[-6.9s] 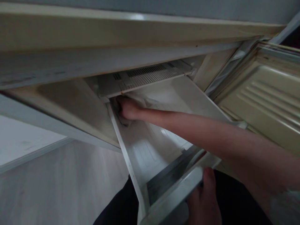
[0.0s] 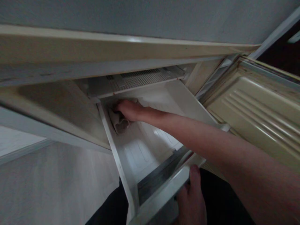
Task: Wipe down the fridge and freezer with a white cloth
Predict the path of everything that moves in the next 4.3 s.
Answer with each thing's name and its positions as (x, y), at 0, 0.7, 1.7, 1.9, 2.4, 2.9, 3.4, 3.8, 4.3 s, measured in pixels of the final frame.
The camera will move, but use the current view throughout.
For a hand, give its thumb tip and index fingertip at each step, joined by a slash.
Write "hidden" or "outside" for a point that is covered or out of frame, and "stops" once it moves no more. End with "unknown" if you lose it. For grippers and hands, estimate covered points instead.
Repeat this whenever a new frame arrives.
white cloth: (120, 120) hidden (187, 131) (226, 139) (195, 152) (175, 128) (159, 115) (172, 134) (195, 140)
clear-fronted plastic freezer drawer: (154, 145) (153, 140) (152, 139) (150, 137) (154, 132) (149, 117) (140, 108) (148, 106) (148, 106)
left hand: (186, 164)/(180, 160) (188, 163)/(184, 159) (183, 160)/(178, 155) (181, 159)/(179, 156) (179, 149)/(180, 147) (167, 144)/(168, 141) (170, 146)/(173, 145) (164, 140)/(167, 137) (167, 139)/(166, 137)

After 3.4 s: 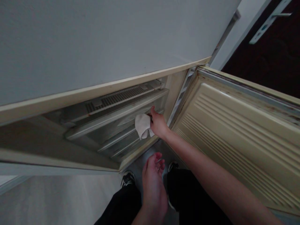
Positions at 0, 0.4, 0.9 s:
white cloth: (143, 126) (153, 143) (178, 145)
left hand: (154, 156)/(158, 154) (147, 151)/(149, 147) (147, 150)/(146, 148)
right hand: (147, 119)/(148, 106) (154, 136)/(150, 133) (180, 136)/(178, 135)

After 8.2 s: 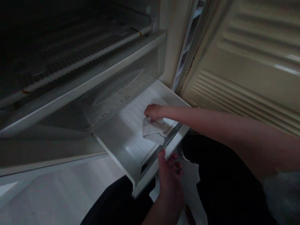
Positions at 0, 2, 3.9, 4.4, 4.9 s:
white cloth: (154, 129) (112, 130) (161, 141) (152, 153) (165, 135)
clear-fronted plastic freezer drawer: (138, 134) (148, 132) (142, 134) stops
right hand: (152, 121)/(148, 117) (111, 130)/(111, 134) (163, 142)/(161, 144) (164, 147)/(162, 150) unknown

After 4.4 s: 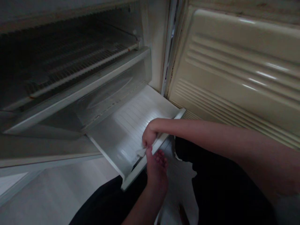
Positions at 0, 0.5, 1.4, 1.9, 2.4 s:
white cloth: (142, 151) (153, 133) (180, 88) (182, 86) (185, 88)
clear-fronted plastic freezer drawer: (133, 131) (132, 132) (123, 110) (121, 113) (121, 113)
clear-fronted plastic freezer drawer: hidden hidden (141, 117) (135, 121) (140, 130)
left hand: (150, 147)/(160, 151) (150, 145)/(157, 147) (119, 117)/(120, 111) (125, 124)/(127, 122) (136, 136)/(140, 137)

